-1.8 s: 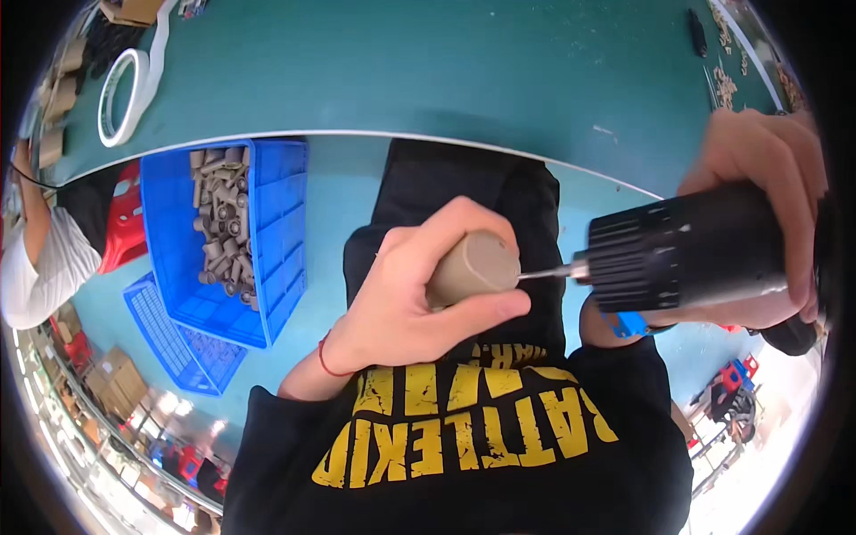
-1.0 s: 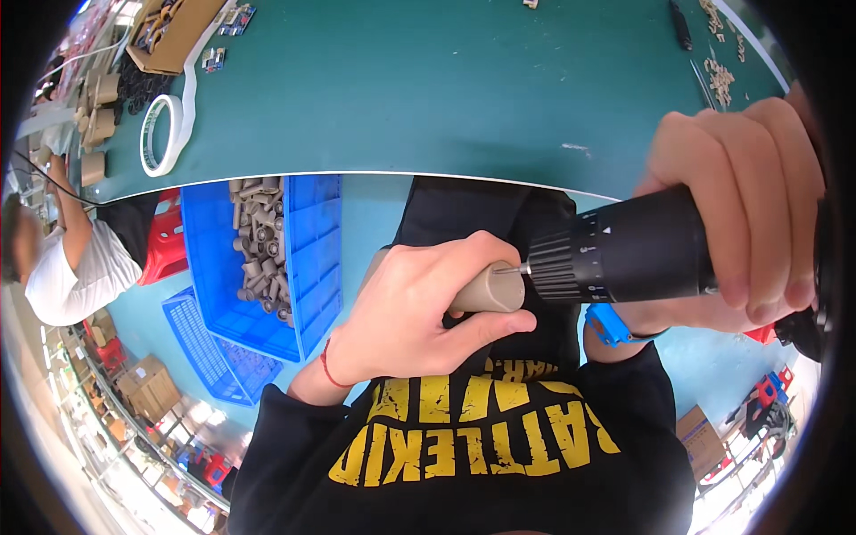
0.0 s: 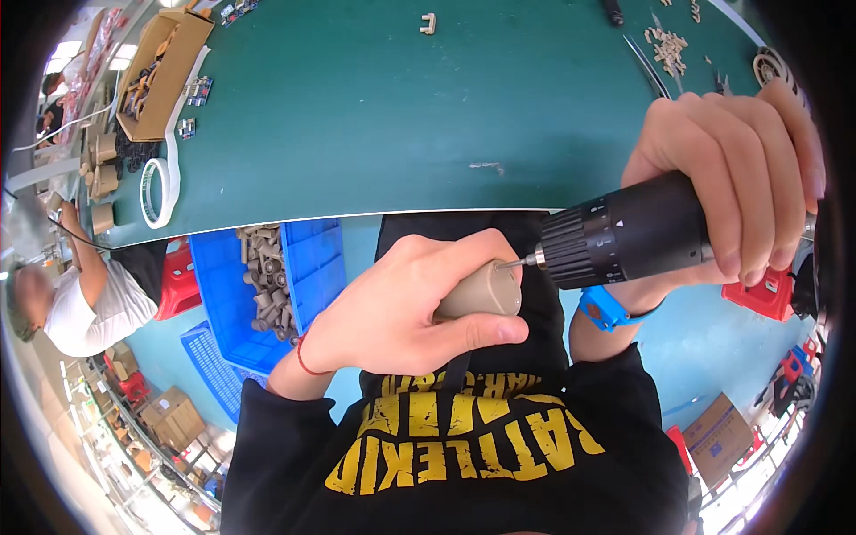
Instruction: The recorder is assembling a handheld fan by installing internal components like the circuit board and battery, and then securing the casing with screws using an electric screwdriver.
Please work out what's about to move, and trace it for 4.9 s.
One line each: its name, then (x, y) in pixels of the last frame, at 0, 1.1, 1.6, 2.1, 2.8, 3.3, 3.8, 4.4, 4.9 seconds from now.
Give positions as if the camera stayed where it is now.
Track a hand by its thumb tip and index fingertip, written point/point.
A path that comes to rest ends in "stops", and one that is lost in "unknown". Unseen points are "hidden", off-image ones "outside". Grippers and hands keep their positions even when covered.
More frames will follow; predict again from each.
beige handheld fan body: (471, 294) (401, 286) (428, 247) (447, 266) (455, 265) (426, 239) (326, 263) (346, 120) (354, 130)
black electric screwdriver: (649, 227) (712, 120) (752, 149) (699, 224) (685, 235) (728, 108) hidden hidden (786, 175)
beige fan handle cover: hidden (408, 275) (444, 211) hidden hidden (441, 209) (380, 232) (460, 79) (466, 109)
left hand: (525, 334)/(509, 284) (472, 199)/(484, 154) (510, 106)/(515, 88) (510, 317)/(499, 263) (513, 294)/(491, 251) (510, 131)/(488, 91) (386, 253)/(398, 177) (475, 154)/(445, 153) (335, 170)/(313, 117)

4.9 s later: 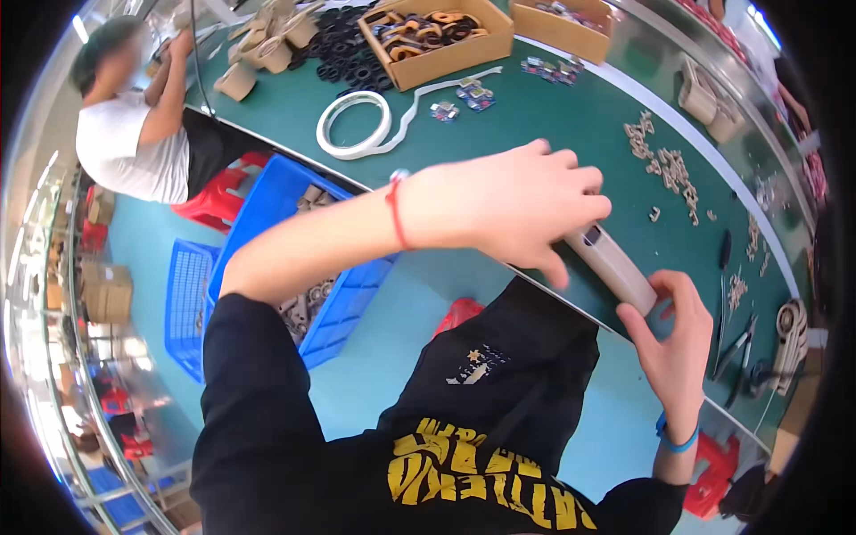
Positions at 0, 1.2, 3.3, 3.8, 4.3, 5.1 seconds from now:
beige handheld fan body: (595, 249) (584, 250) (617, 254) (599, 264) (605, 262) (621, 258)
beige fan handle cover: (618, 269) (722, 303) (705, 299) stops
black-handled manual screwdriver: (726, 243) (726, 243) (784, 327) (611, 167) (586, 134) (625, 195)
left hand: (570, 263)/(584, 221) (560, 261)/(591, 220) (601, 258)/(606, 238) (562, 273)/(594, 239) (563, 275)/(598, 237) (591, 275)/(603, 252)
right hand: (631, 311)/(653, 281) (717, 307)/(739, 289) (792, 343)/(785, 317) (732, 189)/(695, 255) (677, 160)/(644, 235) (718, 173)/(711, 275)

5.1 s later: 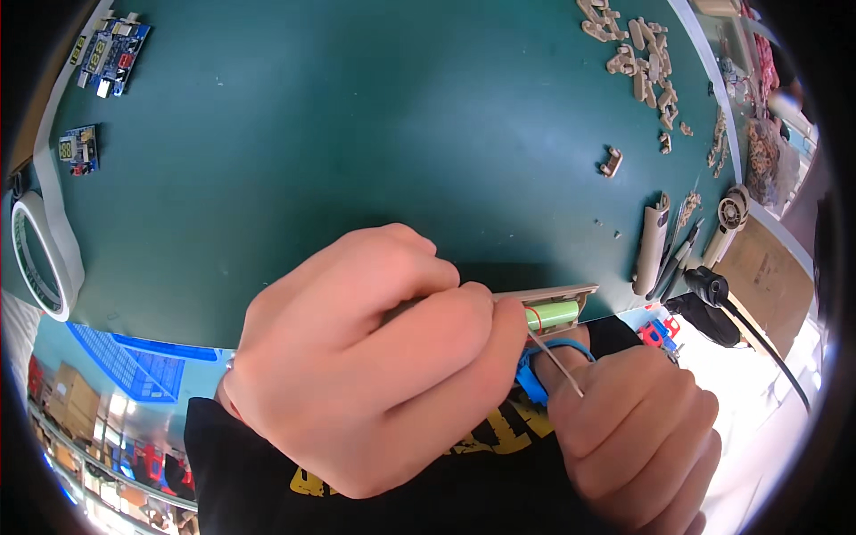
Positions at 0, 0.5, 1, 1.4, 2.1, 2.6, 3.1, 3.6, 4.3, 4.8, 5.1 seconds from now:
beige handheld fan body: (535, 312) (544, 320) (528, 317) (477, 308) (505, 316) (519, 320) (493, 305) (473, 279) (480, 293) (473, 303) (458, 328)
beige fan handle cover: (651, 246) (651, 246) (651, 246) (651, 246) (651, 246) (651, 246) (651, 246) (651, 246) (654, 283) (666, 263) (529, 300)
black-handled manual screwdriver: (575, 387) (594, 407) (617, 453) (553, 483) (558, 454) (553, 428) (684, 246) (707, 176) (690, 130) stops
left hand: (475, 345)/(497, 312) (441, 330)/(483, 305) (488, 308)/(500, 303) (403, 289)/(464, 267) (415, 306)/(489, 279) (444, 345)/(484, 307) (435, 301)/(481, 300) (423, 270)/(460, 263) (439, 276)/(469, 280) (435, 282)/(467, 283) (456, 297)/(497, 262)

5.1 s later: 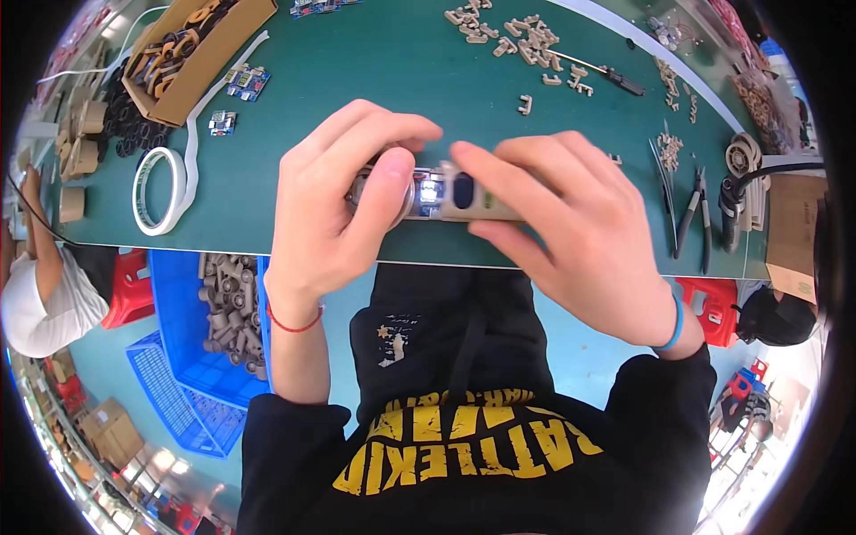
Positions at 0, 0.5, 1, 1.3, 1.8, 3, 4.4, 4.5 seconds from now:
beige handheld fan body: (421, 193) (422, 190) (421, 189) (428, 214) (452, 269) (452, 114) (456, 140) (457, 140)
beige fan handle cover: (488, 195) (468, 200) (467, 197) (491, 231) (510, 292) (461, 172) (460, 205) (461, 204)
small beige button piece: (615, 159) (615, 159) (615, 159) (615, 159) (615, 159) (564, 206) (483, 189) (481, 189)
left hand: (404, 152)/(427, 137) (407, 157)/(427, 133) (393, 158)/(410, 135) (457, 245)/(380, 137) (483, 314)/(419, 194) (480, 158)/(478, 113) (482, 207)/(473, 134) (483, 205)/(472, 135)
right hand: (499, 229)/(473, 156) (460, 227)/(446, 157) (479, 228)/(467, 166) (476, 267)/(485, 192) (493, 327)/(510, 277) (578, 192)/(566, 180) (507, 203)/(502, 177) (505, 202)/(499, 177)

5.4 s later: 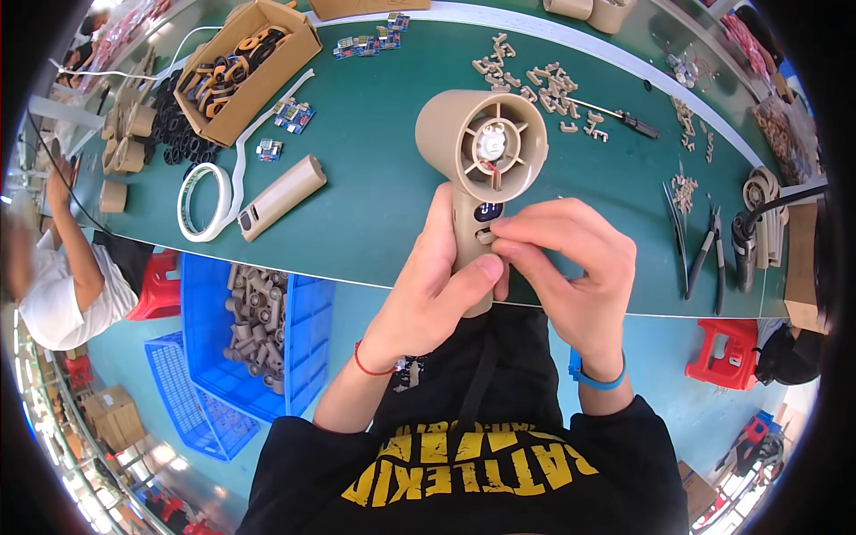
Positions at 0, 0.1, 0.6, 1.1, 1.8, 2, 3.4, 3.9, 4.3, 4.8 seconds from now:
beige handheld fan body: (479, 198) (478, 196) (484, 212) (481, 214) (473, 214) (475, 213) (441, 200) (457, 201) (452, 202) (456, 209)
beige fan handle cover: (477, 251) (476, 251) (477, 256) (472, 258) (465, 263) (467, 263) (454, 252) (461, 258) (464, 258) (466, 263)
metal tweezers: (677, 234) (677, 234) (677, 234) (677, 234) (677, 234) (677, 234) (673, 216) (617, 233) (531, 257) (505, 252)
small beige button piece: (487, 237) (488, 233) (500, 241) (495, 241) hidden hidden hidden hidden (494, 217) (490, 218)
left hand: (495, 258)/(492, 191) (497, 254)/(494, 194) (490, 251)/(492, 205) (484, 249)/(485, 197) (473, 244)/(481, 188) (477, 249)/(482, 185) (459, 231)/(471, 176) (464, 233)/(484, 188) (455, 231)/(484, 183) (462, 233)/(478, 199)
right hand: (505, 244)/(502, 226) (507, 239)/(504, 225) (501, 250)/(509, 233) (496, 253)/(507, 233) (489, 252)/(504, 229) (491, 249)/(504, 228) (671, 223)/(680, 204) (635, 258)/(635, 236) (520, 260)/(529, 247) (524, 263)/(532, 256)

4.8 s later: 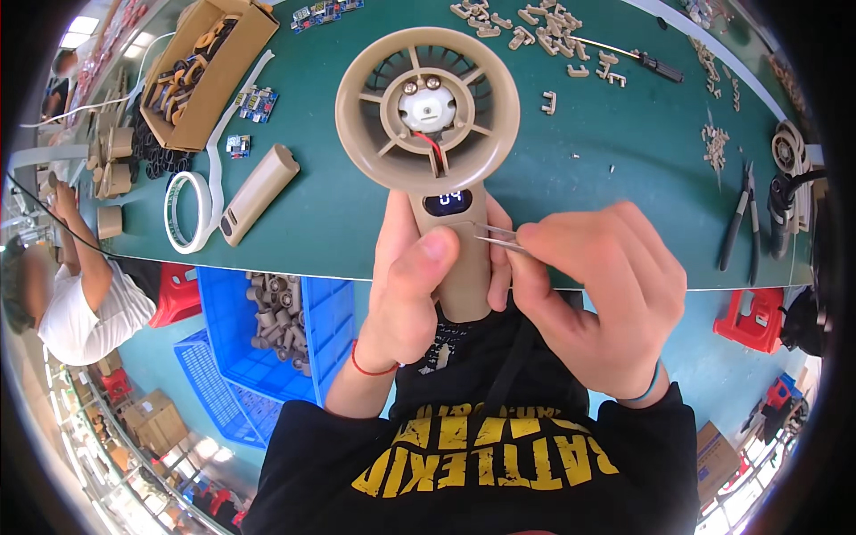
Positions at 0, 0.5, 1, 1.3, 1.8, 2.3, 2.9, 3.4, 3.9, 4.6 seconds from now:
beige handheld fan body: (443, 187) (448, 192) (451, 189) (454, 185) (447, 182) (447, 179) (450, 158) (457, 159) (488, 165) (523, 161)
beige fan handle cover: (461, 254) (473, 244) (470, 239) (472, 236) (469, 234) (468, 223) (463, 229) (466, 232) (497, 225) (516, 226)
metal tweezers: (508, 239) (519, 232) (517, 233) (521, 229) (551, 238) (532, 266) (665, 250) (738, 239) (631, 230) (547, 220)
small beige button piece: (457, 226) (471, 224) (470, 223) (474, 218) (468, 217) hidden hidden hidden hidden hidden
left hand: (448, 221)/(473, 170) (490, 248)/(461, 143) (484, 237)/(463, 144) (485, 235)/(470, 143) (487, 231)/(466, 150) (507, 291)/(451, 150) (482, 248)/(475, 137) (483, 234)/(484, 148) (512, 246)/(498, 152) (528, 259)/(518, 151)
right hand: (536, 244)/(543, 241) (540, 259)/(548, 243) (531, 244)/(551, 246) (529, 235)/(552, 241) (513, 231)/(540, 227) (467, 239)/(505, 202) (655, 119)/(673, 118) (708, 70)/(712, 61) (620, 227)/(620, 209) (602, 246)/(584, 219)

